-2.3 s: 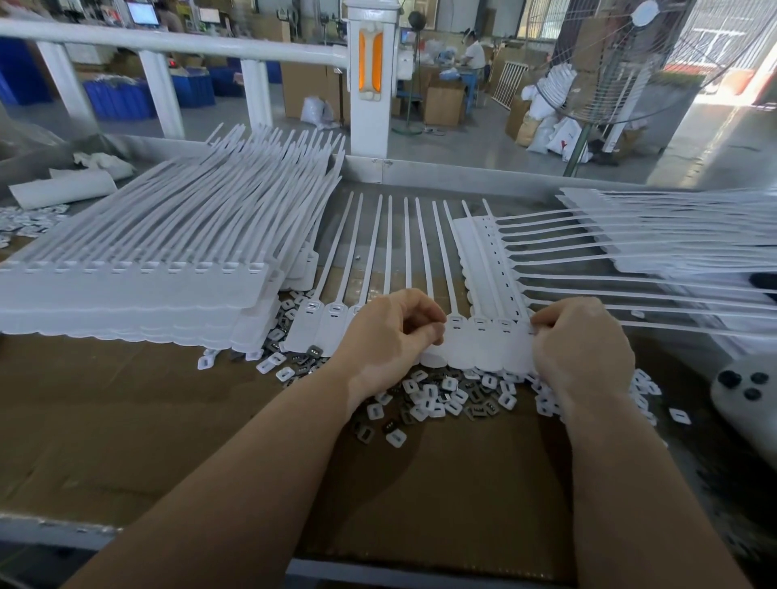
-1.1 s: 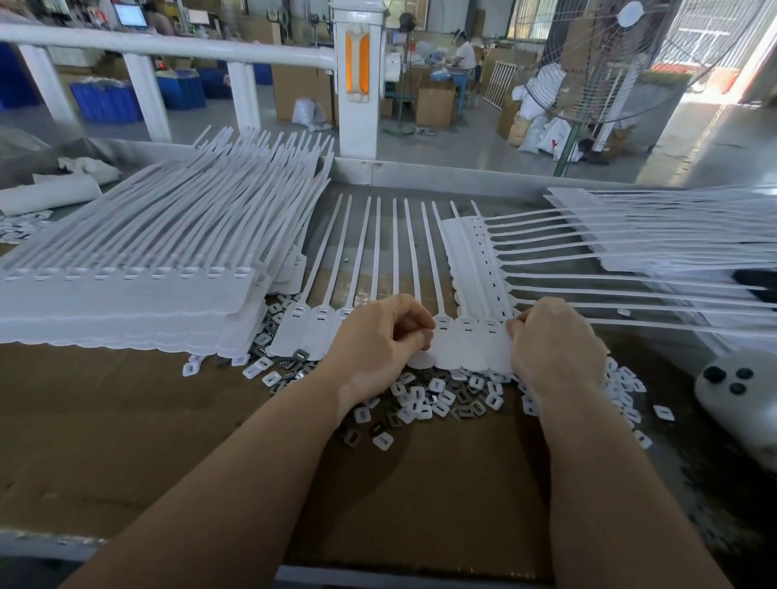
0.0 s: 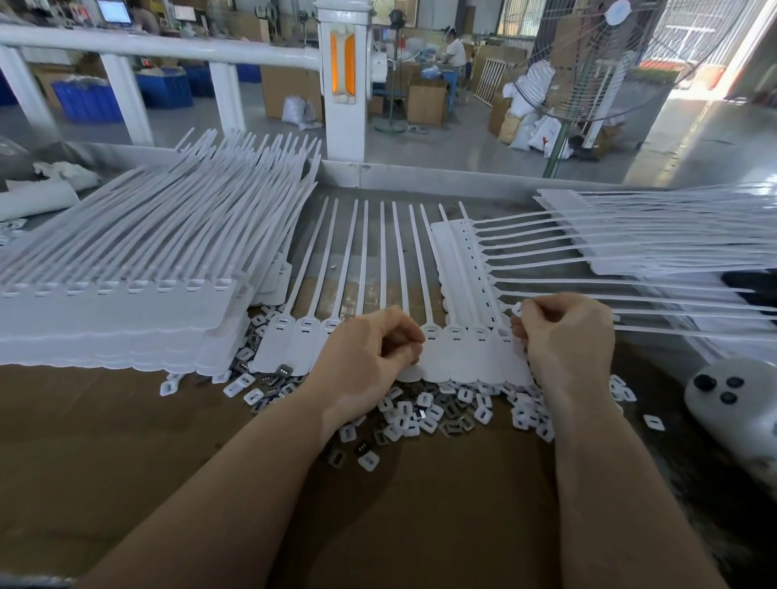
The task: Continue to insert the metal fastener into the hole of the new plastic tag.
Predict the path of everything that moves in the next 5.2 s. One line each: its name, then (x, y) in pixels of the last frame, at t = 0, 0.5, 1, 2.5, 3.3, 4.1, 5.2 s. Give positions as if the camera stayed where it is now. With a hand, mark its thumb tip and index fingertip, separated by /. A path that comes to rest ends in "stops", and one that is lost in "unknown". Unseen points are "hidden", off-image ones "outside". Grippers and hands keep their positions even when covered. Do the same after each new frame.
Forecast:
white plastic seal tag strip: (384, 294) (384, 294) (384, 294) (400, 295) (381, 297) stops
small white slotted cap: (517, 310) hidden hidden hidden hidden (505, 310) (529, 290)
left hand: (423, 344)/(432, 340) (432, 366)/(434, 351) (431, 356)/(436, 350) (425, 355)/(430, 320) (430, 355)/(433, 337) (475, 418)/(481, 411) (504, 318)/(510, 318)
right hand: (526, 298)/(515, 306) (517, 310)/(514, 297) (520, 317)/(514, 315) (519, 294)/(508, 289) (511, 315)/(501, 311) (514, 296)/(510, 288) (535, 284)/(534, 272)

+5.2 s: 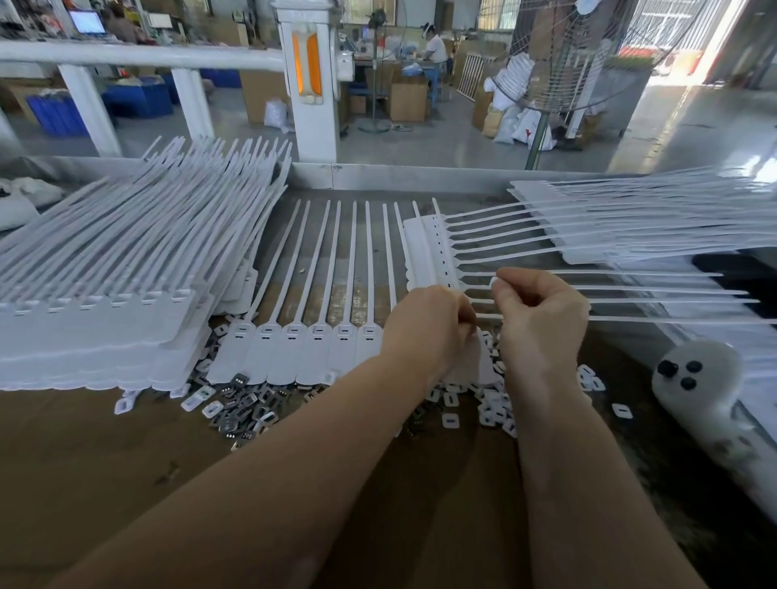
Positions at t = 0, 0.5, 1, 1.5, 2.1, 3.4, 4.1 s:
small white slotted cap: (493, 283) (495, 285) (490, 294) (470, 315) (468, 326) stops
left hand: (470, 313)/(478, 312) (473, 337)/(479, 323) (455, 317)/(462, 315) (379, 340)/(385, 333) (382, 348)/(381, 338) stops
right hand: (498, 277)/(497, 265) (501, 279)/(500, 267) (499, 285)/(495, 276) (477, 307)/(469, 308) (479, 316)/(466, 311) (504, 320)/(476, 303) (493, 316)/(473, 302)

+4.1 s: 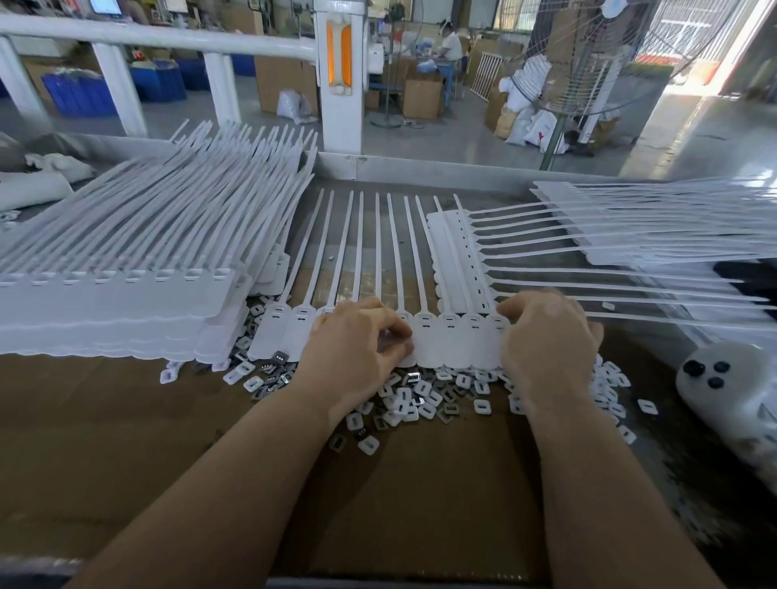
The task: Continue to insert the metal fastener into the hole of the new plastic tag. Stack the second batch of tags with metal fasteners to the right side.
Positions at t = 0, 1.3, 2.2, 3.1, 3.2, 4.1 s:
white plastic seal tag strip: (380, 288) (400, 291) (402, 289) (412, 284) stops
left hand: (416, 338)/(414, 327) (352, 299)/(335, 262) (343, 314)/(302, 253) (327, 303)/(300, 234) (326, 304)/(298, 234) (307, 310)/(294, 236)
right hand: (523, 310)/(503, 296) (520, 282)/(522, 276) (522, 278)/(527, 271) (538, 286)/(535, 273) stops

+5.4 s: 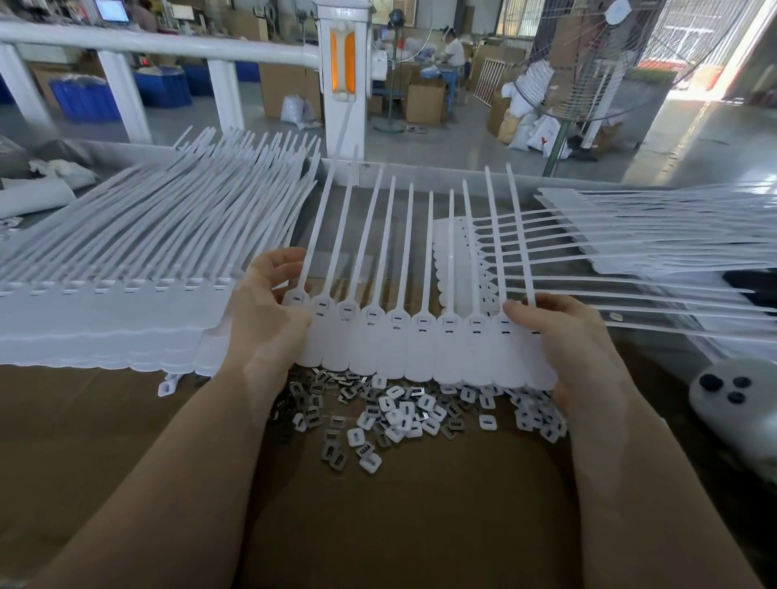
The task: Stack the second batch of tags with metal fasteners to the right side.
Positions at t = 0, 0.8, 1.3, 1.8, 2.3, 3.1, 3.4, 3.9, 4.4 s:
white plastic seal tag strip: (412, 307) (427, 285) (451, 251) (509, 245) (512, 257) (499, 262) stops
left hand: (301, 311)/(304, 250) (311, 299)/(320, 276) (333, 299)/(324, 277) (337, 306)/(331, 286) (342, 311)/(340, 297) (348, 308)/(351, 300) (352, 276)/(360, 286) (324, 257)/(354, 266) (378, 291)/(389, 284)
right hand: (502, 301)/(518, 294) (505, 293)/(521, 281) (525, 278)/(531, 266) (547, 277)/(560, 280) (534, 284)/(533, 285) (498, 292)/(496, 323) (464, 290)/(469, 307) (342, 375)/(353, 346) (390, 346)/(370, 333)

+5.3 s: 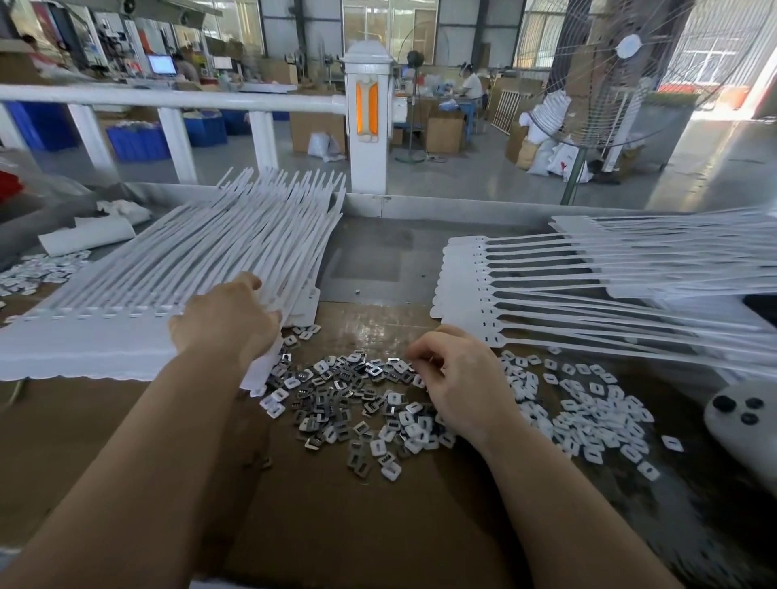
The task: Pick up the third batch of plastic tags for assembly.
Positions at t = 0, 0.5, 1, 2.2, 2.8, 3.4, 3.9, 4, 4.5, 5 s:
white plastic seal tag strip: (168, 289) (154, 291) (243, 307) (241, 298) (225, 274) (393, 296) (422, 307) (423, 306) (426, 309) (429, 305)
white plastic seal tag strip: hidden hidden (196, 384) (227, 336) (227, 336) (227, 336) (227, 336) (227, 336) (227, 336) (203, 335)
left hand: (275, 307)/(252, 278) (241, 250)/(240, 232) (346, 276)/(350, 251) (345, 319)/(351, 276) (265, 284)/(314, 230) (455, 319)/(499, 272) (440, 356)/(452, 323) (442, 355)/(446, 307) (417, 360)/(385, 302) (379, 360)/(372, 292)
right hand: (411, 355)/(401, 354) (416, 349)/(408, 349) (419, 337)/(402, 323) (429, 338)/(406, 327) (435, 333)/(417, 326) (510, 296)/(498, 290) (541, 310)/(558, 300) (531, 317)/(556, 299) (419, 351)/(415, 322) (426, 335)/(416, 319)

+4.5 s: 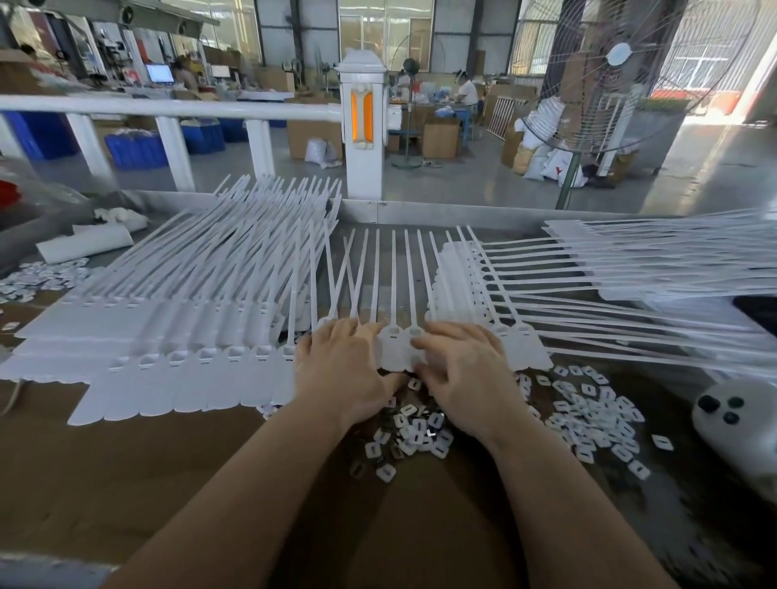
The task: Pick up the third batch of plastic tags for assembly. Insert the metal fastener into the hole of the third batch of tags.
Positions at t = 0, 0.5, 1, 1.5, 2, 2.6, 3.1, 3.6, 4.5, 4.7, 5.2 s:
white plastic seal tag strip: (212, 340) (197, 339) (165, 334) (149, 318) (148, 313) (175, 319) stops
small metal fastener: hidden hidden hidden hidden hidden hidden (393, 401) (370, 345) (392, 371) (392, 364) (352, 331)
left hand: (410, 362)/(379, 306) (372, 363)/(365, 296) (347, 352)/(334, 288) (309, 342)/(303, 277) (303, 326)/(296, 292) (380, 347)/(386, 344) (405, 401)/(403, 394) (373, 350)/(377, 345) (396, 373)/(402, 365) (394, 362)/(398, 357) (345, 326)/(358, 323)
right hand: (412, 354)/(408, 325) (418, 338)/(409, 322) (433, 339)/(427, 321) (435, 336)/(428, 321) (427, 350)/(418, 342) (423, 357)/(414, 346) (425, 359)/(416, 355) (418, 361)/(412, 356) (391, 367)/(389, 366) (390, 361)/(388, 362) (401, 360)/(395, 357)

